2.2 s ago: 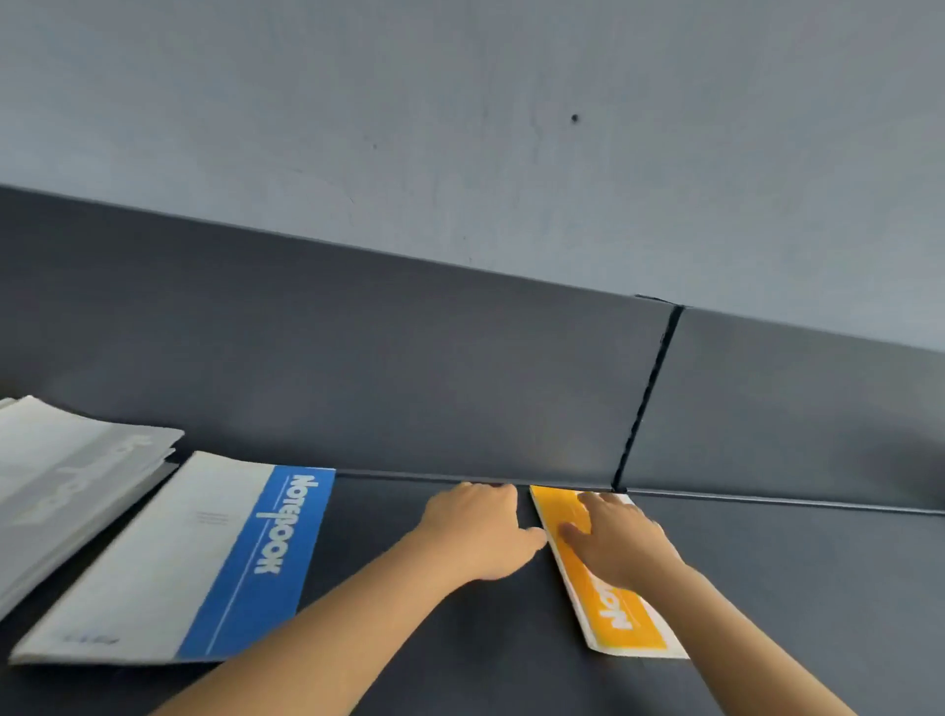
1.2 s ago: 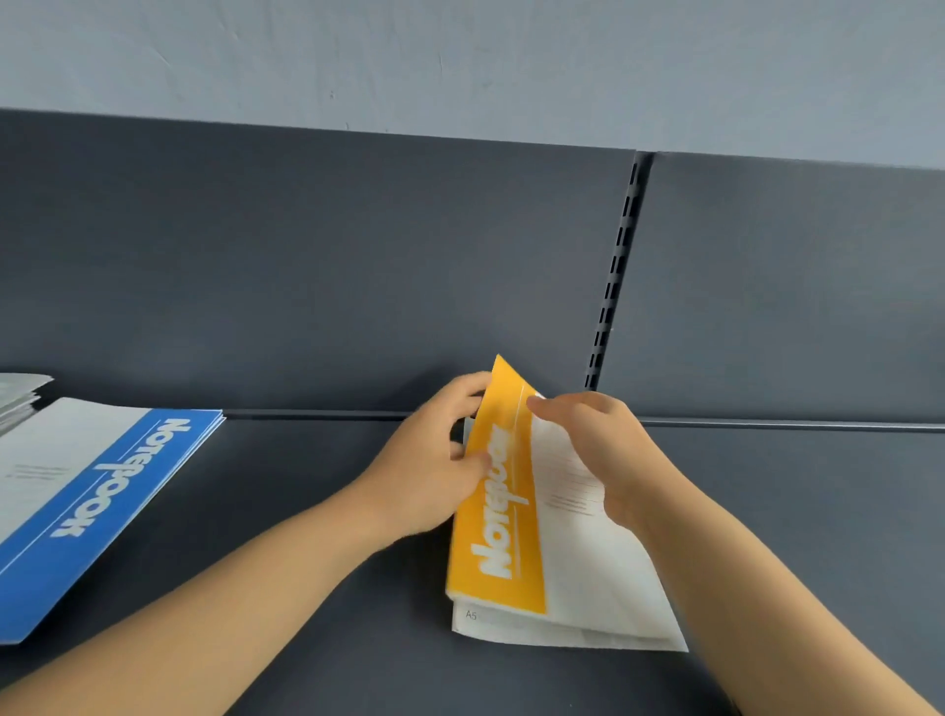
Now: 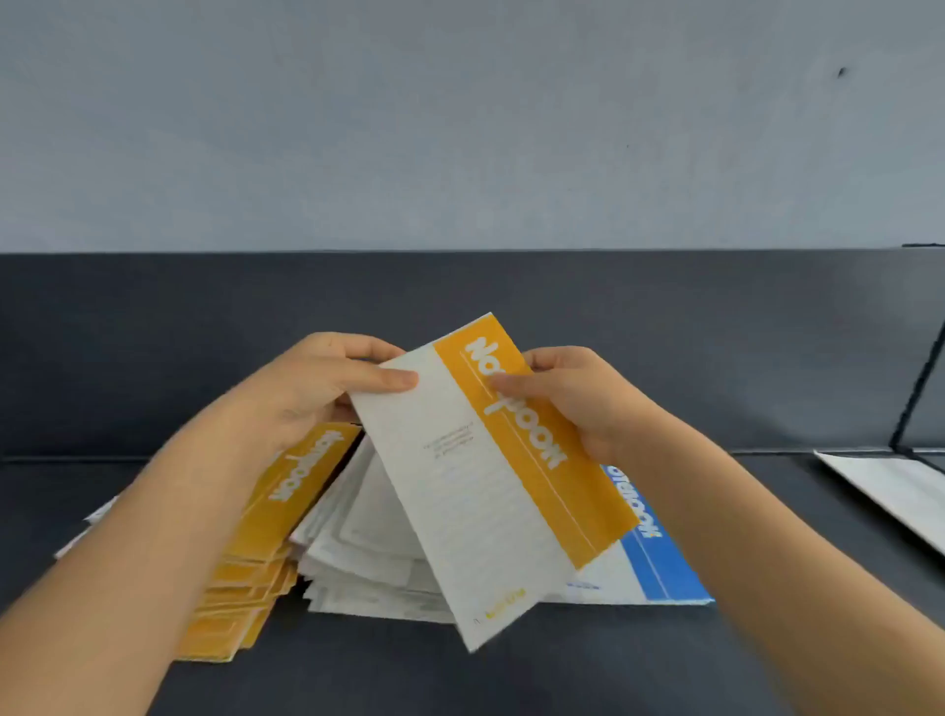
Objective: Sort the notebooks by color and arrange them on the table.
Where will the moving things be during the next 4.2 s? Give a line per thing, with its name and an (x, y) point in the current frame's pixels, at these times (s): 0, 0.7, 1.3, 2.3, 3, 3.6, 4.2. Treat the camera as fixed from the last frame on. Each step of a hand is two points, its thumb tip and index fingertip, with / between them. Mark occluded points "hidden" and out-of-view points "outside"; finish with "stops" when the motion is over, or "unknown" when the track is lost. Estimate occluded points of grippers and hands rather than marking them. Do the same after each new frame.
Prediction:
yellow and white notebook: (495, 472) (270, 495) (228, 478) stops
grey and white notebook: (898, 495) (898, 495) (898, 495) outside (499, 449) (419, 487) (444, 493)
stack of blue notebooks: (642, 561) (642, 561) (642, 561) (642, 561) (642, 561) (642, 561) (602, 534)
left hand: (420, 385)/(422, 370) (256, 447)/(249, 411) (442, 410)/(417, 388) (920, 505)/(852, 447) (470, 437)/(451, 375) (423, 470)/(421, 445) (650, 488)/(590, 471)
right hand: (487, 383)/(489, 387) (269, 463)/(305, 450) (467, 448)/(488, 412) outside/(917, 479) (523, 456)/(526, 412) (498, 459)/(513, 435) (667, 470)/(677, 453)

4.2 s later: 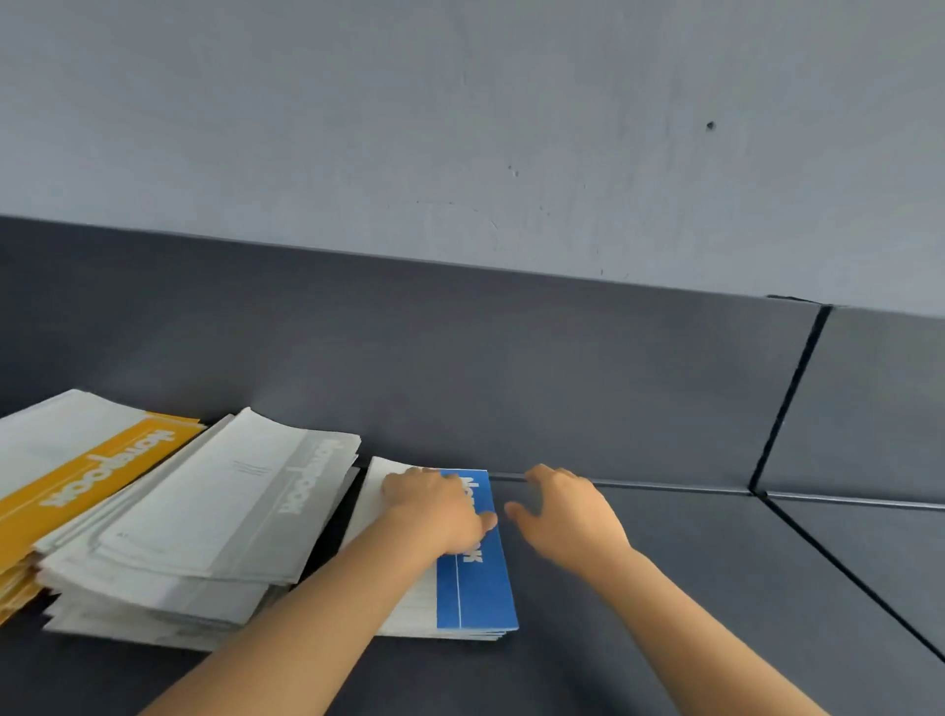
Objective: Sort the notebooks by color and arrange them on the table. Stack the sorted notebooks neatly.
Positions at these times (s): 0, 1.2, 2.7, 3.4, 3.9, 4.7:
stack of blue notebooks: (436, 558) (581, 456) (592, 543) stops
stack of grey notebooks: (214, 531) (214, 531) (214, 531) (229, 526) (278, 416) (244, 425)
left hand: (493, 512)/(446, 491) (565, 385)/(558, 372) (288, 448)/(258, 428) (238, 458)/(240, 431) (289, 393)/(267, 340) (249, 371)/(285, 339)
right hand: (508, 495)/(529, 479) (602, 391)/(609, 402) (330, 452)/(348, 464) (272, 473)/(279, 471) (318, 402)/(342, 370) (271, 371)/(324, 340)

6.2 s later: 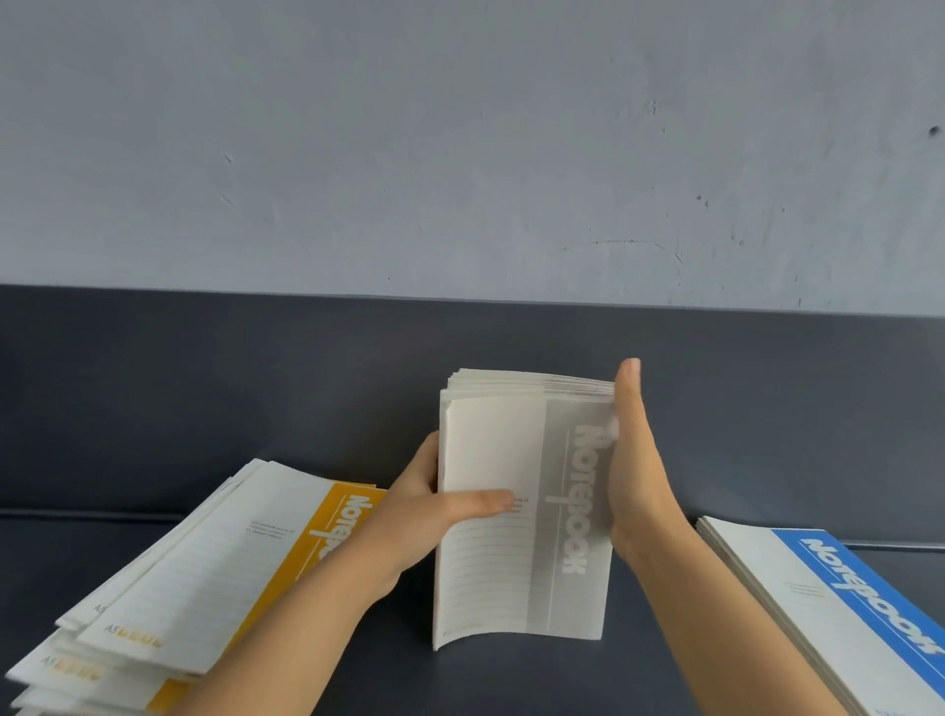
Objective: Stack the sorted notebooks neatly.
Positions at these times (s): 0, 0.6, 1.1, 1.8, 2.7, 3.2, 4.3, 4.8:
stack of grey notebooks: (526, 505) (482, 595) (494, 573) (507, 548) (468, 612) (565, 560) (725, 614) (711, 659)
left hand: (522, 500)/(489, 439) (471, 523)/(468, 528) (472, 514)/(476, 490) (480, 471)/(471, 444) (447, 549)/(414, 542) (508, 516)/(522, 514) (648, 562)/(605, 520) (635, 592)/(581, 508)
right hand: (614, 362)/(567, 388) (501, 473)/(519, 509) (519, 448)/(517, 454) (521, 455)/(523, 440) (490, 584)/(526, 581) (567, 535)/(573, 529) (676, 593)/(686, 530) (676, 607)/(688, 593)

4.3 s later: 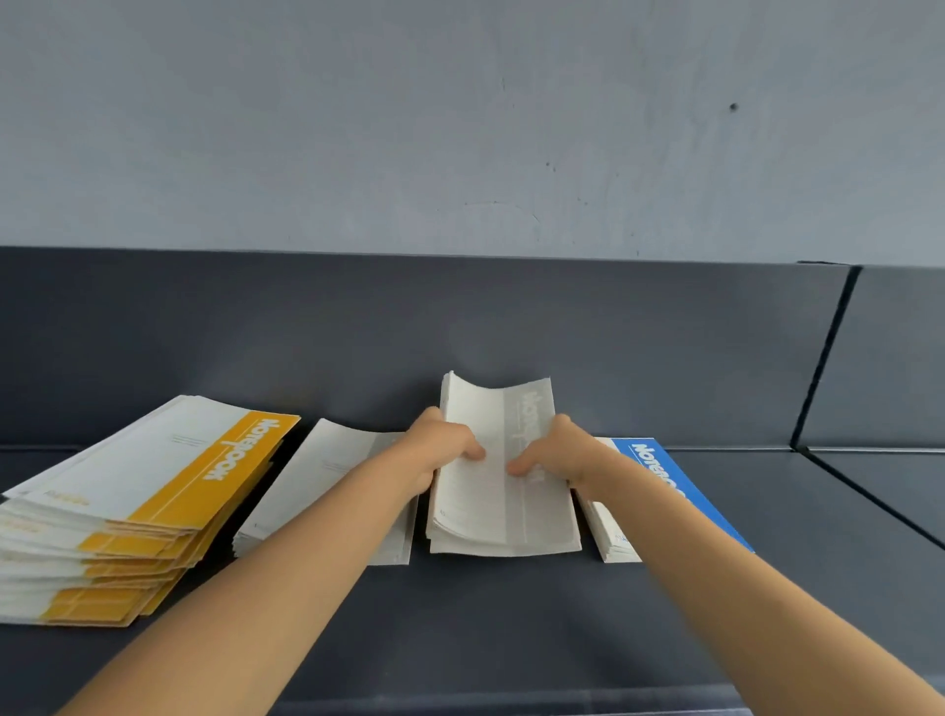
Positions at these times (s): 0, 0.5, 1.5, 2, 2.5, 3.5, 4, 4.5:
stack of grey notebooks: (502, 472) (498, 507) (635, 496) stops
stack of yellow notebooks: (148, 495) (148, 495) (175, 482) (240, 483) (357, 478) (318, 408) (133, 488) (104, 505)
stack of yellow notebooks: hidden hidden (119, 593) (181, 588) (318, 584) (285, 525) (285, 525) (295, 519)
left hand: (485, 456)/(465, 431) (480, 481)/(452, 426) (138, 456)/(142, 476) (205, 460)/(220, 464) (330, 459)/(339, 460) (299, 416)/(324, 409) (118, 501)/(138, 493) (234, 467)/(230, 438)
right hand: (495, 473)/(528, 437) (507, 489)/(521, 481) (153, 466)/(251, 442) (235, 462)/(319, 435) (359, 462)/(424, 435) (338, 394)/(379, 371) (167, 479)/(219, 460) (350, 449)/(364, 455)

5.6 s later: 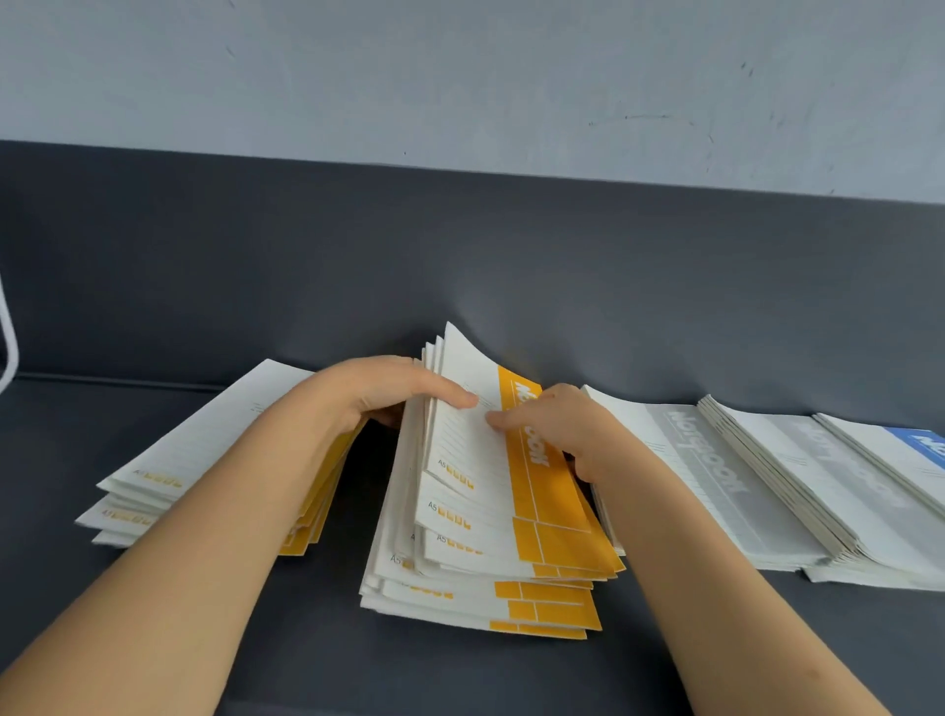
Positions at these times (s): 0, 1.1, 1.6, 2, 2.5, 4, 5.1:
stack of yellow notebooks: (222, 458) (222, 458) (222, 458) (222, 458) (222, 458) (230, 422) (213, 338)
stack of yellow notebooks: (495, 495) (489, 366) (499, 372) (500, 374) (502, 441) (491, 458) (491, 458)
left hand: (482, 402)/(464, 388) (484, 332)/(464, 282) (493, 334)/(453, 265) (474, 360)/(455, 289) (478, 399)/(479, 399) (265, 381)/(280, 371) (259, 345)/(264, 273)
right hand: (485, 407)/(527, 406) (503, 322)/(521, 299) (505, 315)/(551, 275) (518, 334)/(546, 305) (512, 377)/(541, 370) (283, 379)/(340, 378) (289, 323)/(345, 271)

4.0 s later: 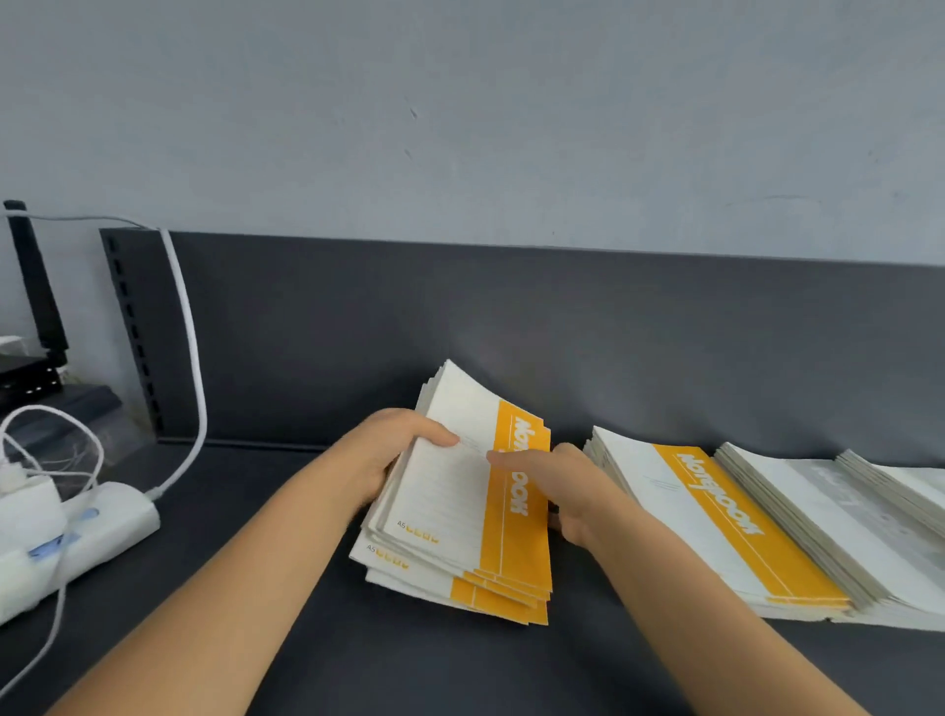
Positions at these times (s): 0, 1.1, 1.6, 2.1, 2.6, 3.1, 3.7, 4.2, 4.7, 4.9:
stack of yellow notebooks: (465, 495) (503, 424) (511, 500) (545, 519) (545, 519) (545, 519) (545, 519) (524, 513) (508, 507) (512, 454)
yellow and white notebook: hidden hidden hidden (691, 502) (691, 502) (634, 451) (644, 501) (500, 499) hidden hidden
left hand: (459, 449)/(457, 437) (492, 421)/(464, 349) (503, 474)/(492, 462) (596, 490)/(532, 432) (692, 511)/(634, 526) (585, 449)/(593, 409) (628, 475)/(591, 462) (466, 500)/(447, 485) (488, 477)/(482, 480) (496, 451)/(487, 430)
right hand: (485, 448)/(517, 443) (510, 399)/(547, 348) (601, 404)/(623, 396) (679, 522)/(678, 506) (722, 528)/(679, 484) (711, 493)/(691, 465) (650, 522)/(635, 489) (615, 502)/(603, 462) (477, 482)/(516, 462) (490, 427)/(569, 392)

